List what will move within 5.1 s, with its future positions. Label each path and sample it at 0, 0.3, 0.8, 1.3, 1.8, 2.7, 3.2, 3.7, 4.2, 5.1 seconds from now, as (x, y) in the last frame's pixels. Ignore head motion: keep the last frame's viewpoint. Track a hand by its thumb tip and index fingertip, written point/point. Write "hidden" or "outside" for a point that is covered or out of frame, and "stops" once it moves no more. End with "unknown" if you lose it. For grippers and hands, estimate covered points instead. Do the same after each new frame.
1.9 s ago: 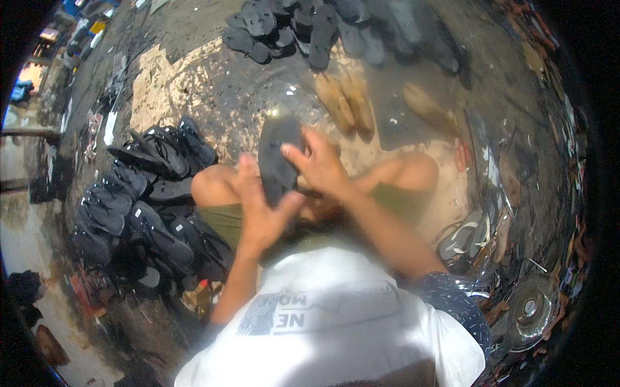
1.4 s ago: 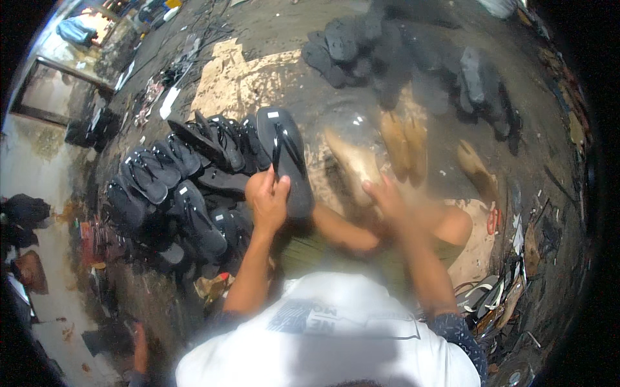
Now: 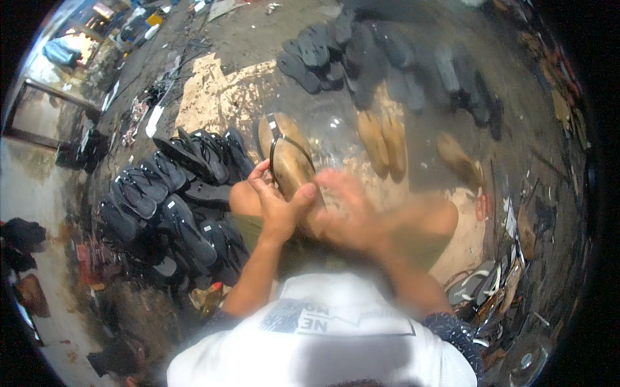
black flip-flop: (277, 166) (289, 172) (311, 121) (304, 118) (214, 137) hidden hidden hidden hidden hidden
black flip-flop: hidden hidden hidden hidden hidden (379, 87) (325, 204) (322, 223) (320, 223) (252, 155)
wooden shoe last: (294, 172) (309, 184) (300, 177) (291, 170) (284, 164) (332, 147) (332, 147) (332, 147) (332, 147) (307, 180)
left hand: (309, 185)/(269, 161) (316, 197)/(279, 160) (266, 158)/(286, 136) (313, 180)/(289, 150) (195, 138)/(204, 140) (242, 152)/(240, 139) (323, 194)/(323, 175) (314, 192)/(318, 189) (310, 200)/(296, 178) (253, 171)/(242, 158)
right hand: (309, 214)/(319, 173) (332, 160)/(325, 151) (327, 196)/(314, 168) (320, 173)/(325, 148) (301, 185)/(307, 166) (357, 113)/(384, 101) (329, 184)/(333, 165) (324, 195)/(325, 175) (323, 203)/(329, 186) (330, 208)/(334, 187)

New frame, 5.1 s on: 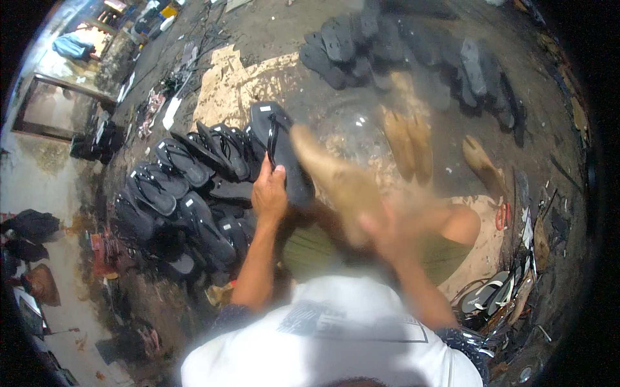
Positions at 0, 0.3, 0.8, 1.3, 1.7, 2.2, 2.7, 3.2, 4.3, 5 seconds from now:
black flip-flop: (281, 153) (285, 138) (270, 155) (292, 175) (342, 181) (332, 222) (330, 203) (338, 158) (200, 129) hidden
wooden shoe last: (339, 184) (318, 182) (305, 176) (313, 182) (349, 210) (351, 243) (341, 228) (318, 192) (300, 168) (369, 151)
left hand: (281, 170)/(270, 155) (299, 182)/(284, 156) (213, 119)/(241, 89) (337, 199)/(285, 162) (370, 256)/(326, 185) (310, 247)/(339, 253) (346, 246)/(305, 196) (300, 178)/(321, 143) (198, 143)/(191, 139) (196, 150)/(191, 136)
right hand: (361, 215)/(365, 191) (329, 225)/(342, 192) (325, 231)/(343, 196) (330, 217)/(339, 177) (379, 156)/(367, 145) (374, 167)/(341, 174) (349, 158)/(334, 169) (361, 209)/(338, 185) (318, 190)/(324, 171) (454, 59)/(453, 66)

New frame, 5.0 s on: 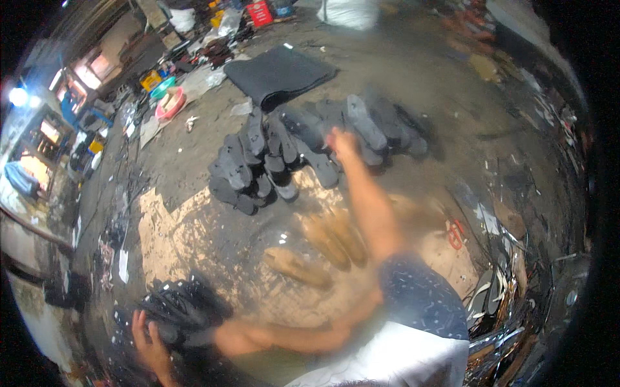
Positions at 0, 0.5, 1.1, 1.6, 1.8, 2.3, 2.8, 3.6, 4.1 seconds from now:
black flip-flop: (312, 131) (256, 295) (298, 348) (298, 317) (267, 312) (218, 290) (195, 308) (231, 314) (253, 328)
wooden shoe last: (326, 241) (326, 241) (326, 241) (326, 241) (310, 240) (279, 301) (253, 315) (260, 307) (274, 322)
left hand: (150, 325)/(141, 314) (221, 282)/(223, 272) (277, 342)/(280, 333) (310, 338)/(266, 315) (291, 339)/(265, 315) (222, 306)/(210, 297) (186, 310)/(159, 268) (229, 309)/(205, 287) (285, 343)/(242, 323)
right hand: (333, 127)/(336, 132) (295, 332)/(295, 313) (290, 337)/(287, 311) (296, 306)/(299, 284) (297, 252)/(304, 243) (304, 322)/(302, 291) (288, 352)/(282, 323) (281, 344)/(284, 320) (275, 323)/(265, 304)

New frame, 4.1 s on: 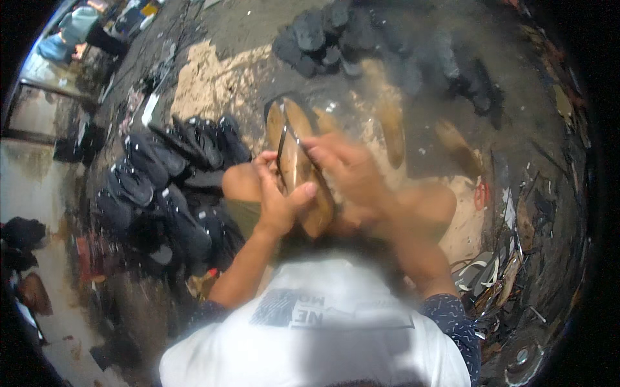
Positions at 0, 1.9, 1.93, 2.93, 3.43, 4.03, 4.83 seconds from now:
black flip-flop: (288, 155) (249, 145) (250, 143) (336, 156) (337, 155) hidden hidden
wooden shoe last: (303, 169) (290, 136) (290, 138) hidden hidden hidden (371, 128)
left hand: (312, 186)/(275, 151) (219, 152)/(262, 115) (227, 148)/(269, 117) (309, 184)/(324, 168) (309, 182)/(318, 170) (137, 169)/(129, 158) (263, 116)/(260, 103)
right hand: (318, 153)/(315, 133) (309, 201)/(346, 150) (307, 197)/(341, 147) (362, 103)/(348, 107) (364, 100)/(358, 107) (373, 94)/(372, 90) (410, 97)/(406, 103)

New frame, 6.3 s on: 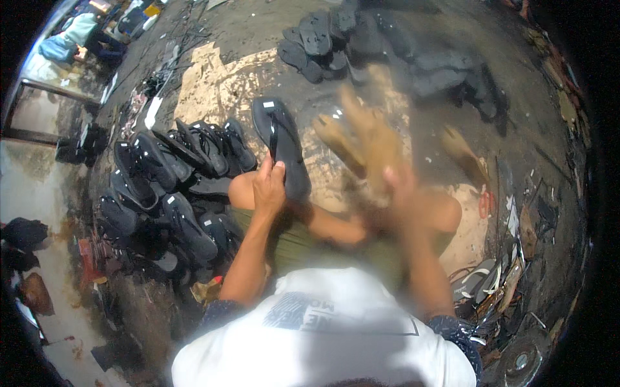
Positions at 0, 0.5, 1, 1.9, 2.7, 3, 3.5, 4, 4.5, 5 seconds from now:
black flip-flop: (282, 150) (276, 131) (266, 150) (320, 165) (309, 196) (299, 162) (278, 142) (283, 131) (233, 128) hidden
wooden shoe last: (376, 147) (304, 171) (302, 169) (314, 185) (284, 221) (277, 185) (283, 170) (288, 157) (293, 145) (437, 148)
left hand: (279, 163)/(272, 150) (246, 148)/(257, 124) (226, 118)/(248, 93) (323, 193)/(281, 154) (263, 242)/(281, 175) (255, 188)/(279, 138) (299, 185)/(286, 158) (298, 165)/(285, 145) (210, 125)/(222, 112) (109, 183)/(105, 183)
right hand: (384, 169)/(384, 159) (319, 219)/(336, 182) (314, 223)/(339, 187) (343, 158)/(332, 143) (345, 230)/(337, 250) (331, 211)/(298, 197) (318, 197)/(331, 163) (326, 189)/(322, 170) (306, 181)/(324, 139) (439, 132)/(448, 129)

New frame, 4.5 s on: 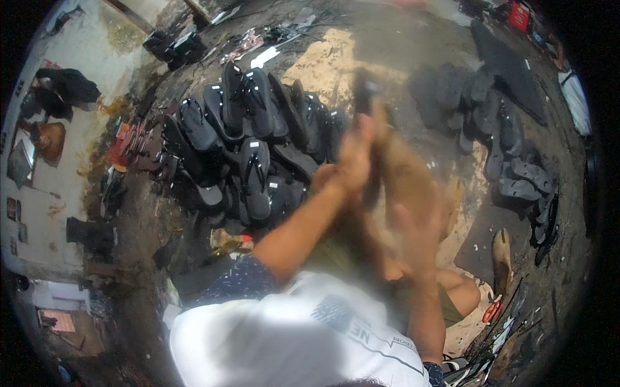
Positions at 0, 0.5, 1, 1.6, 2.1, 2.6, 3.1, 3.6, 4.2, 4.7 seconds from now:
black flip-flop: (523, 190) (523, 190) (527, 174) (451, 197) (409, 164) (389, 250) (378, 252) (377, 251) (361, 172) (373, 138)
black flip-flop: (529, 172) (529, 172) (534, 145) (457, 154) (531, 184) (531, 184) (531, 184) hidden hidden hidden
wooden shoe last: (426, 194) (426, 194) (426, 194) (426, 194) (426, 194) (426, 194) (426, 194) (426, 194) (421, 196) (392, 201)
wooden shoe last: (407, 174) (489, 243) stops
left hand: (356, 111)/(359, 105) (196, 93)/(191, 91) (334, 104)/(340, 96) (429, 199)/(422, 145) (383, 221)/(382, 177) (396, 234)/(403, 224) (380, 241)/(381, 227) (395, 232)/(391, 197) (358, 187)/(352, 176) (362, 191)/(361, 165)
right hand: (402, 210)/(433, 185) (498, 231)/(504, 232) (513, 174)/(506, 182) (436, 240)/(438, 232) (474, 217)/(473, 207) (412, 233)/(417, 219) (399, 246)/(411, 231) (396, 242)/(407, 228) (419, 206)/(430, 195) (381, 247)/(406, 222)

